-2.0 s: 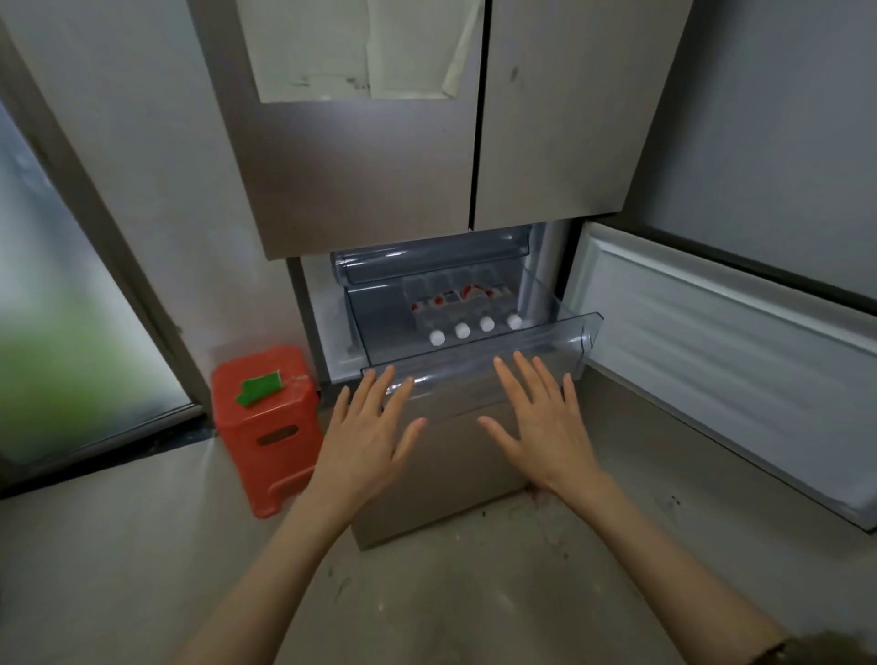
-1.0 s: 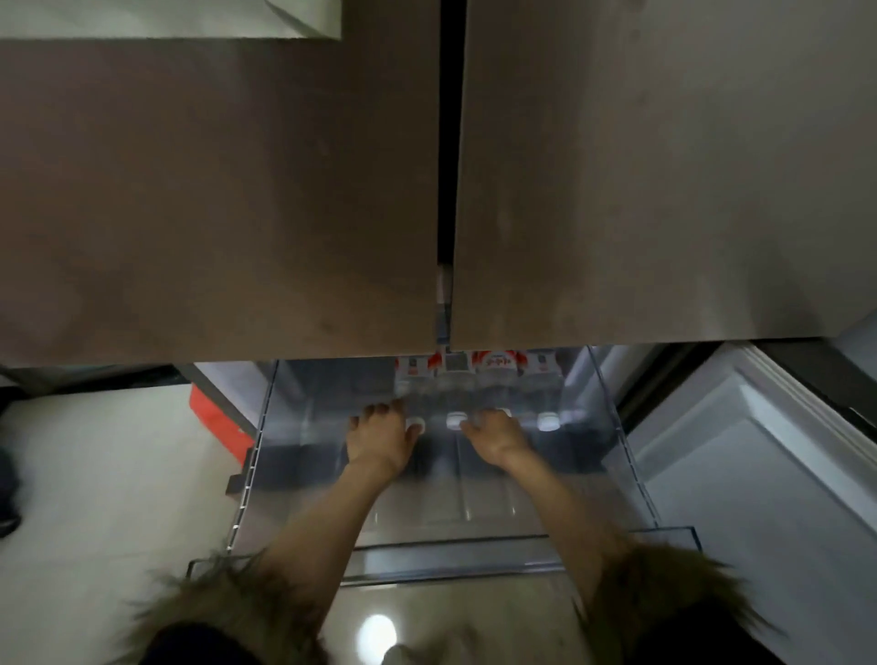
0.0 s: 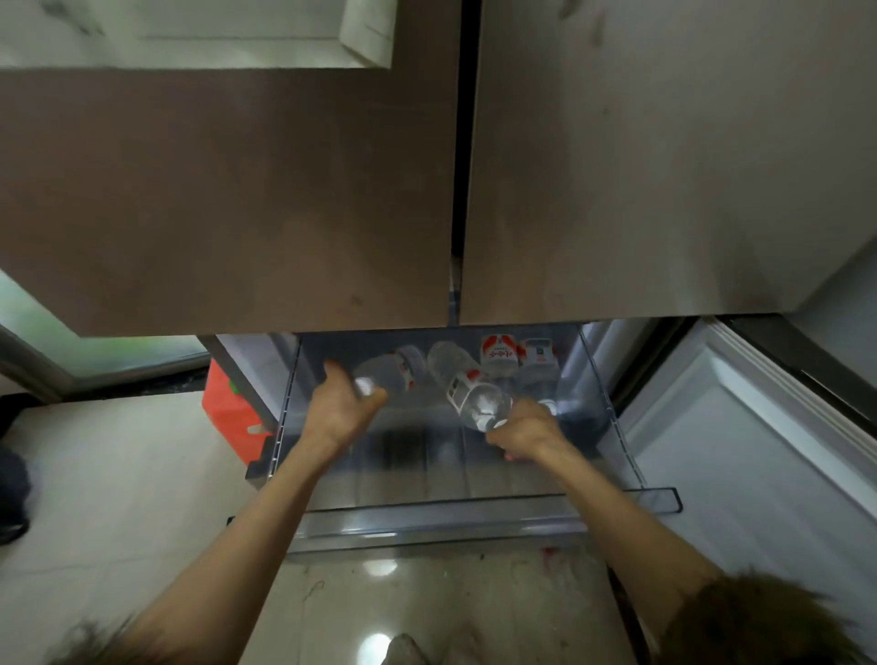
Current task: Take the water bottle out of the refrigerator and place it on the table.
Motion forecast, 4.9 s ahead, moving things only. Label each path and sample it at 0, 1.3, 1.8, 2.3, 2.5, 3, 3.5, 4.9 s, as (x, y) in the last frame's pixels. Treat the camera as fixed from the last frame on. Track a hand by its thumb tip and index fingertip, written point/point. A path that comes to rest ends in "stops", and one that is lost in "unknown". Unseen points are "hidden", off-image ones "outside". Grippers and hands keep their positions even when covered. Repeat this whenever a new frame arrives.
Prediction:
clear water bottle with red label: (388, 374) (399, 428) (394, 420) (342, 441) (234, 521) hidden hidden hidden
clear water bottle with red label: (466, 388) (470, 420) (465, 426) (471, 420) (444, 505) outside hidden hidden
left hand: (379, 389)/(349, 383) (411, 450)/(402, 383) (409, 428)/(384, 381) (372, 461)/(320, 375) (234, 561)/(144, 443) unknown
right hand: (486, 434)/(497, 424) (470, 441)/(466, 369) (445, 445)/(462, 383) (440, 445)/(469, 334) (407, 545)/(440, 369) unknown

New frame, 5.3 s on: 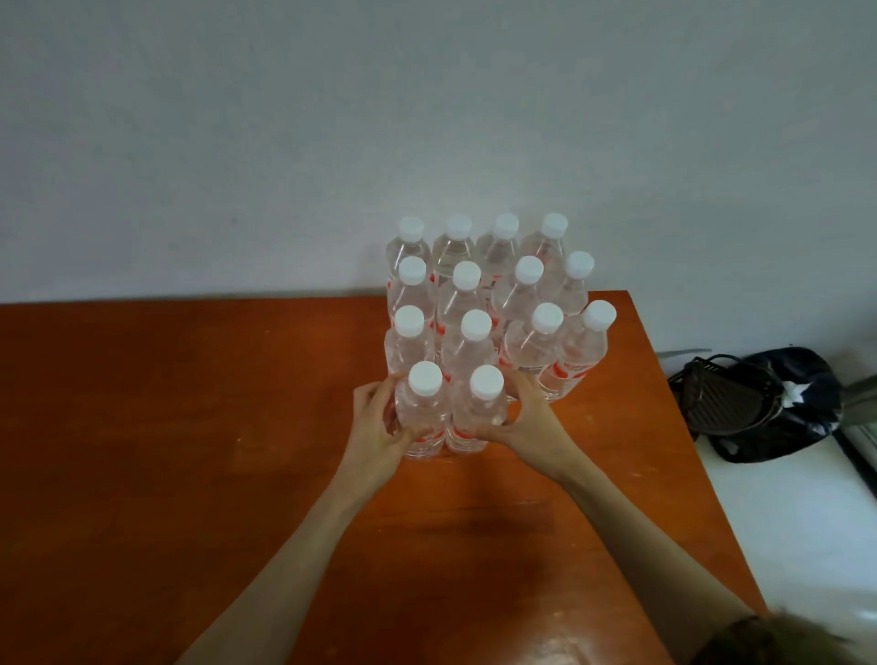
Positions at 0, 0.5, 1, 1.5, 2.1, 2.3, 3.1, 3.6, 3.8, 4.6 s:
left hand: (440, 420)/(410, 367) (425, 439)/(392, 397) (680, 587)/(675, 487) outside unknown
right hand: (459, 427)/(484, 363) (474, 436)/(493, 373) (758, 617)/(843, 550) unknown

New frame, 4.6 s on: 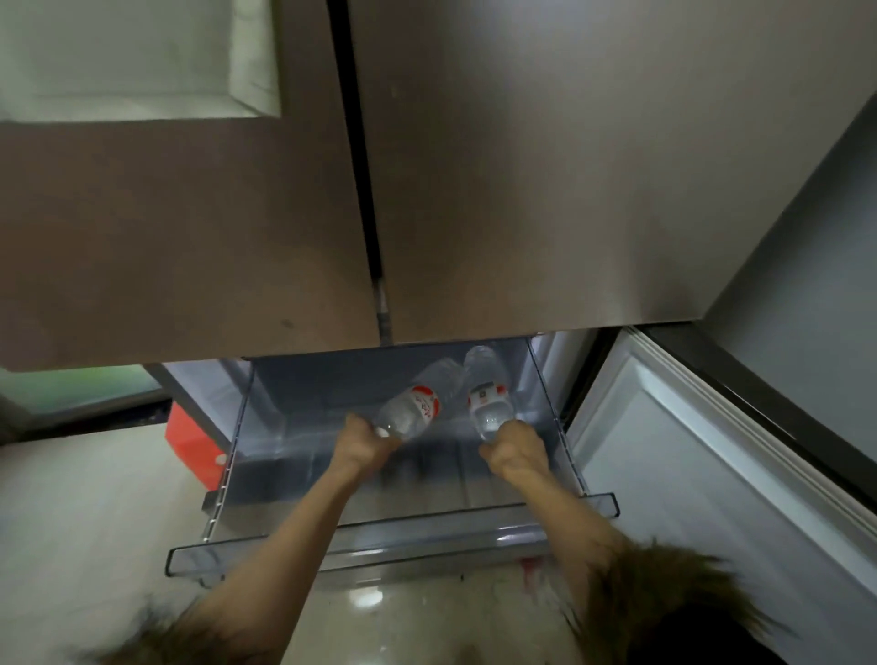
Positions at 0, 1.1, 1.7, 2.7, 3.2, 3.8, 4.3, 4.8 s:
clear water bottle with red label: (418, 402) (378, 454) (378, 458) outside hidden hidden hidden hidden
clear water bottle with red label: (488, 394) (519, 437) (505, 439) outside hidden hidden hidden hidden
left hand: (393, 437)/(375, 429) (400, 442)/(373, 406) (393, 468)/(366, 413) outside unknown
right hand: (485, 445)/(504, 437) (515, 427)/(534, 381) (482, 440)/(508, 391) (206, 642)/(228, 524) unknown

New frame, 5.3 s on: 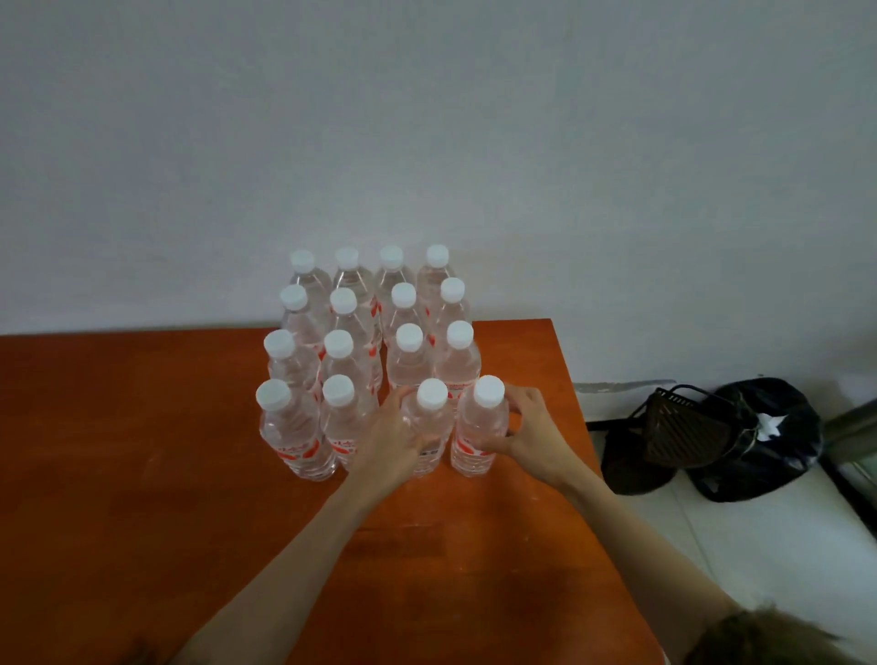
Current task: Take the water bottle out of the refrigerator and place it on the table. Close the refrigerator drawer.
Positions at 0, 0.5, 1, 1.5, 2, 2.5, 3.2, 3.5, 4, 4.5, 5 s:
left hand: (447, 432)/(421, 383) (441, 419)/(416, 366) (434, 422)/(403, 370) (492, 502)/(478, 452) outside unknown
right hand: (467, 436)/(486, 381) (452, 428)/(471, 374) (447, 426)/(464, 377) (557, 499)/(569, 449) outside unknown

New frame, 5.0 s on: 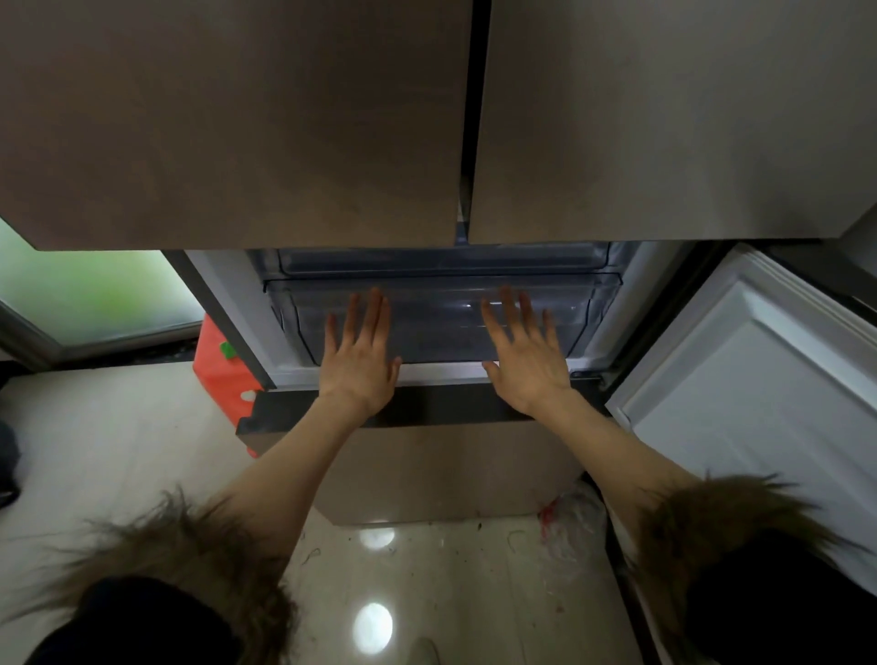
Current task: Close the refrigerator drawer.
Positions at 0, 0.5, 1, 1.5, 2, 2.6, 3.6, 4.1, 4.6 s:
clear plastic refrigerator drawer: (441, 315) (437, 311) (419, 295) (419, 295) (419, 295) (419, 295) (419, 295) hidden hidden
refrigerator compartment door with white lining: (767, 398) (767, 398) (767, 398) (767, 398) outside outside (485, 421) (471, 348) (484, 341)
left hand: (400, 352)/(380, 293) (399, 341)/(387, 285) (451, 391)/(445, 331) outside unknown
right hand: (479, 358)/(485, 295) (479, 348)/(487, 287) (549, 398)/(572, 334) outside unknown

